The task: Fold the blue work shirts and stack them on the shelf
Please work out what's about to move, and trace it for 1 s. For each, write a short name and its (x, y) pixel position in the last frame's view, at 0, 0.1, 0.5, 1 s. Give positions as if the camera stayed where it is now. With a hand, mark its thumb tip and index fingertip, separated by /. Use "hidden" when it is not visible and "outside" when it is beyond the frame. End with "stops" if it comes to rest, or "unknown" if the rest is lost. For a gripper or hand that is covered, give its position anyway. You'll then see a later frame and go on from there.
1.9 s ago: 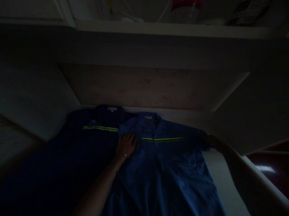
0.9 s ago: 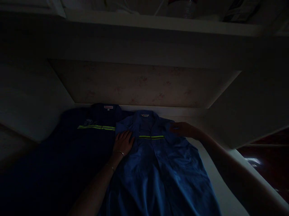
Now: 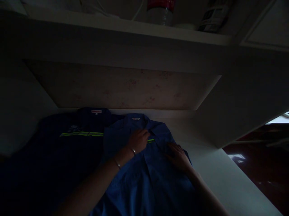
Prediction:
left hand: (145, 138)/(148, 136) (154, 138)/(157, 137) (151, 132)/(154, 132) (156, 137)/(156, 139)
right hand: (167, 153)/(168, 144) (166, 153)/(166, 145) (172, 156)/(165, 151) (173, 158)/(167, 153)

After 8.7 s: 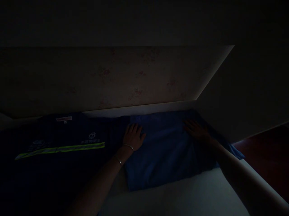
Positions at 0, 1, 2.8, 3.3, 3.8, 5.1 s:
lighter blue work shirt: (169, 150) (178, 151) stops
navy shirt with narrow reflective stripe: (54, 177) outside outside outside outside outside
left hand: (145, 134)/(141, 127) (67, 185)/(70, 188) outside/(93, 215) outside unknown
right hand: (185, 127)/(183, 121) (107, 210)/(110, 209) (140, 116)/(148, 110) outside outside outside

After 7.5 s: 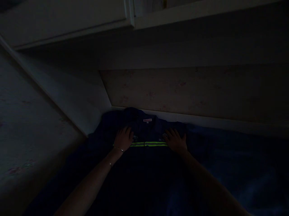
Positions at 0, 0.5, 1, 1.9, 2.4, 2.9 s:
navy shirt with narrow reflective stripe: (144, 171) (135, 177) (139, 178) (152, 177) (153, 179) (150, 181)
left hand: (131, 133)/(130, 128) (95, 148)/(92, 146) (104, 136)/(101, 130) (131, 147)/(129, 138) stops
right hand: (164, 136)/(166, 130) (165, 136)/(166, 130) (165, 135)/(166, 130) (176, 128)/(177, 126) (201, 140)/(199, 142) (172, 139)/(171, 135)

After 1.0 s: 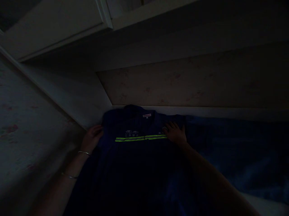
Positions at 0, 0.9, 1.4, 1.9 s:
navy shirt with narrow reflective stripe: (140, 168) (154, 168) (156, 170) (151, 171)
left hand: (106, 133)/(103, 128) (132, 141)/(131, 134) stops
right hand: (164, 129)/(165, 124) (175, 121)/(175, 119) (199, 130)/(198, 133) (169, 131)/(169, 128)

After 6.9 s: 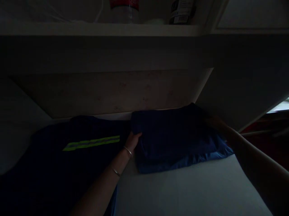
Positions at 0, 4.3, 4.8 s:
navy shirt with narrow reflective stripe: (176, 133) (191, 140) (191, 140)
navy shirt with wide reflective stripe: (79, 168) (123, 213) (118, 194)
left hand: (142, 133)/(141, 129) outside (62, 168)/(67, 163)
right hand: (200, 117)/(201, 114) outside (126, 156)/(126, 156)

